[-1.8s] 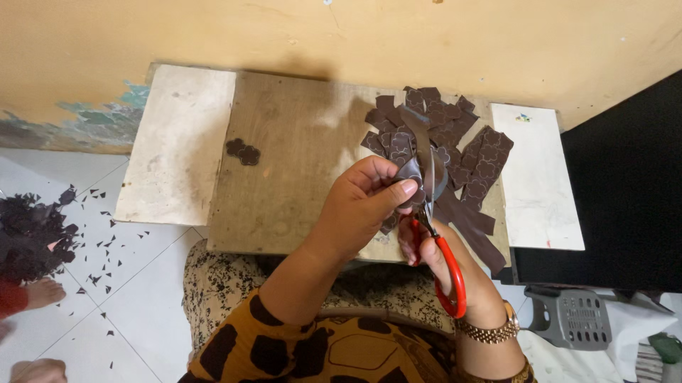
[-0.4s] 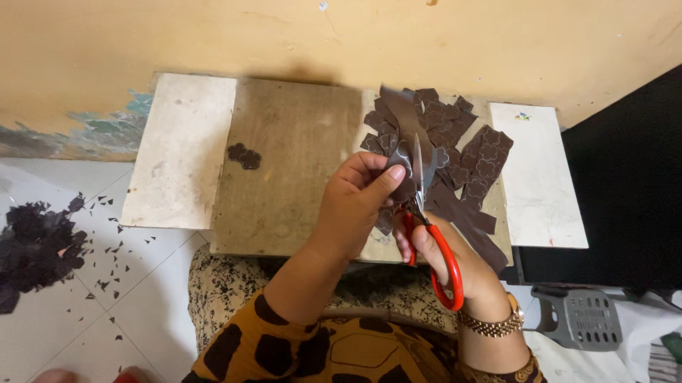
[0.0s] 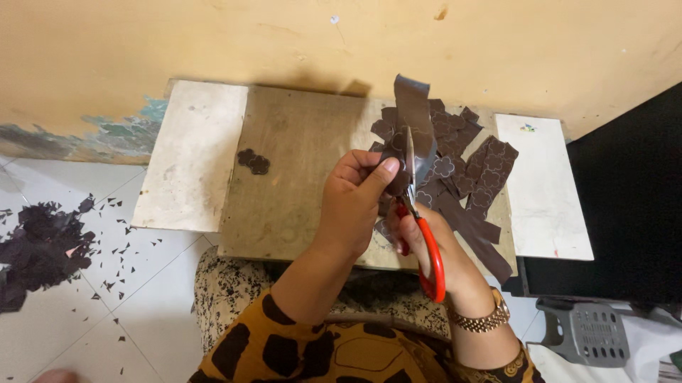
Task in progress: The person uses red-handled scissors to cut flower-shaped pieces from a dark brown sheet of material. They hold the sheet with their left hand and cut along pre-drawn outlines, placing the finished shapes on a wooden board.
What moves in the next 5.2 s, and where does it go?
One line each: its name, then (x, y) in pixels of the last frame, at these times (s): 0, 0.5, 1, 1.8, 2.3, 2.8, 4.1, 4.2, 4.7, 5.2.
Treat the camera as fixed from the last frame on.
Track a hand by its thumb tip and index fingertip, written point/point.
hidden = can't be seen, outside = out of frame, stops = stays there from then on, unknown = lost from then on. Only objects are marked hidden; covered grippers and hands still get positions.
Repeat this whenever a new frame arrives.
red-handled scissors: (415, 213) (418, 169) (416, 184) (419, 188) (422, 191) (424, 192) (426, 184) stops
brown strip with flower outlines: (415, 122) (411, 85) (405, 92) (404, 96) (406, 107) (412, 114) (437, 124) stops
left hand: (389, 164)/(384, 165) (387, 115)/(383, 79) (392, 139)/(386, 115) (396, 139)/(385, 117) (399, 144)/(385, 117) (400, 147)/(386, 116) (404, 132)/(406, 137) (403, 133)/(406, 138) (401, 135)/(401, 143) (409, 146)/(414, 143)
right hand: (409, 217)/(396, 234) (413, 168)/(399, 199) (410, 188)/(394, 214) (408, 191)/(397, 212) (413, 196)/(408, 216) (413, 203)/(411, 218) (418, 188)/(412, 211) (418, 190)/(414, 213) (416, 193)/(413, 217) (418, 186)/(409, 212)

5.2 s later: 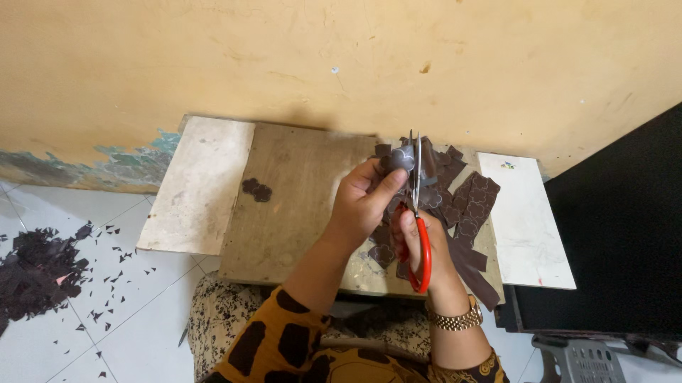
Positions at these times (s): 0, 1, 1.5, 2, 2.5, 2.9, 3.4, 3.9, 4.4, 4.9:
brown strip with flower outlines: (425, 162) (431, 164) (437, 170) (450, 182) (453, 194) (438, 209) (439, 214) (436, 217) (435, 218) (427, 214)
left hand: (399, 176)/(403, 174) (386, 171)/(393, 168) (396, 167)/(400, 166) (398, 170)/(398, 175) (397, 174)/(398, 171) (397, 174)/(402, 174) (392, 174)/(402, 172) (386, 174)/(397, 170) (383, 173)/(397, 165) (388, 170)/(393, 173)
right hand: (407, 212)/(400, 237) (405, 218)/(405, 244) (400, 217)/(391, 238) (405, 219)/(401, 240) (404, 220)/(399, 242) (404, 223)/(391, 239) (401, 225)/(398, 243) stops

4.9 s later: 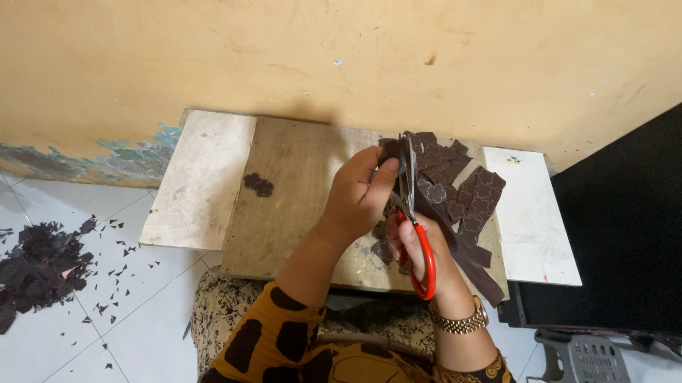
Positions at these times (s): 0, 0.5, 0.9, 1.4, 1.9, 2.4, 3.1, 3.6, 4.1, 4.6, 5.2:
brown strip with flower outlines: (432, 211) (433, 212) (430, 210) (430, 204) (439, 222) (438, 222) (443, 224) (451, 203) (435, 158) (448, 203) (447, 184)
left hand: (392, 165)/(396, 168) (395, 168)/(399, 173) (387, 170)/(396, 172) (395, 172)/(400, 169) (403, 185)/(404, 188) (395, 186)/(391, 178) (395, 193)/(396, 191) (396, 192)/(398, 192) (388, 188)/(387, 185) (397, 189)/(396, 190) (394, 181)/(392, 180)
right hand: (405, 224)/(397, 244) (405, 225)/(399, 244) (404, 225)/(393, 244) (416, 223)/(390, 242) (416, 230)/(396, 247) (409, 227)/(400, 244) (409, 236)/(393, 250) (412, 227)/(395, 247) (417, 231)/(396, 251) (418, 231)/(400, 250) (406, 220)/(400, 242)

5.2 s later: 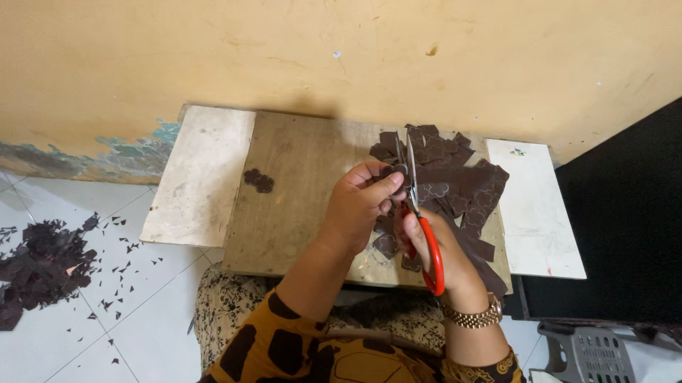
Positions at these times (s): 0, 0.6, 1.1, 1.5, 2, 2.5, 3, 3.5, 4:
red-handled scissors: (418, 213) (417, 214) (417, 215) (413, 215) (414, 184) (429, 171) (422, 157) (407, 164) (406, 170)
brown strip with flower outlines: (450, 178) (440, 183) (434, 182) (425, 182) (419, 156) (365, 200) stops
brown flower-shaped cutout: hidden hidden hidden hidden (385, 139) (398, 134) (395, 141) (380, 124) (381, 133)
left hand: (396, 176)/(394, 175) (391, 176)/(392, 173) (389, 174)/(388, 174) (385, 172)/(384, 170) (383, 140)/(384, 132) (385, 130)/(389, 121) (388, 143)/(386, 131) (377, 131)/(374, 115) (374, 138)/(374, 120)
right hand: (409, 215)/(402, 237) (407, 218)/(409, 240) (407, 220)/(413, 244) (404, 220)/(410, 242) (404, 190)/(414, 217) (419, 171)/(418, 198) (400, 158)/(405, 180) (388, 167)/(395, 191) (386, 174)/(397, 199)

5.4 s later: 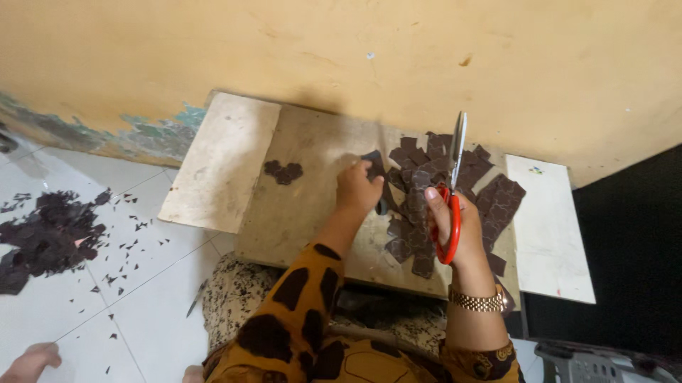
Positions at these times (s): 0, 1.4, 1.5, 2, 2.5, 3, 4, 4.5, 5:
red-handled scissors: (452, 190) (522, 132) (524, 149) (534, 167) (496, 183) (439, 214) (443, 218) (447, 217) (442, 214)
brown strip with flower outlines: (376, 179) (425, 173) (429, 172) (441, 170) (396, 151) (361, 136) (377, 142) (382, 152) (381, 156)
left hand: (385, 173)/(368, 158) (403, 116)/(415, 110) (417, 160)/(418, 147) (423, 165)/(406, 156) (423, 155)/(428, 159) (407, 147)/(411, 147) (427, 169)/(435, 160) stops
right hand: (430, 191)/(433, 211) (451, 146)/(477, 145) (453, 156)/(479, 155) (469, 170)/(490, 171) (440, 183)/(453, 188) (422, 225)/(419, 237) (430, 227)/(418, 228) (435, 226)/(416, 227) (430, 216)/(415, 231)

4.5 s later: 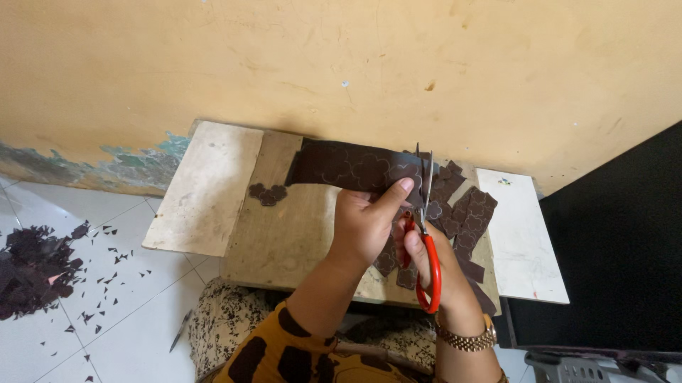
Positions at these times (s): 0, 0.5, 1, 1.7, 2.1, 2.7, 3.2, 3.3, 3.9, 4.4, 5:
red-handled scissors: (423, 226) (419, 223) (417, 226) (415, 229) (413, 230) (415, 231) (415, 234) stops
brown strip with flower outlines: (357, 167) (356, 171) (351, 165) (356, 142) (361, 137) (370, 135) (370, 135) (370, 135) (374, 134) (377, 135) (382, 140)
left hand: (407, 182)/(410, 177) (402, 182)/(406, 177) (399, 181)/(403, 175) (389, 168)/(395, 169) (389, 170)/(394, 165) (396, 187)/(396, 162) (392, 188)/(392, 166) (390, 188)/(390, 163) (387, 188)/(388, 165) (394, 191)/(394, 165) (394, 198)/(396, 169)
right hand: (412, 235)/(396, 238) (408, 226)/(395, 241) (407, 230)/(399, 249) (404, 233)/(402, 255) (403, 234)/(402, 257) (407, 235)/(394, 251) (404, 237)/(402, 257) (403, 238)/(401, 259) (400, 242)/(407, 261) (409, 242)/(395, 251) (405, 247)/(394, 250)

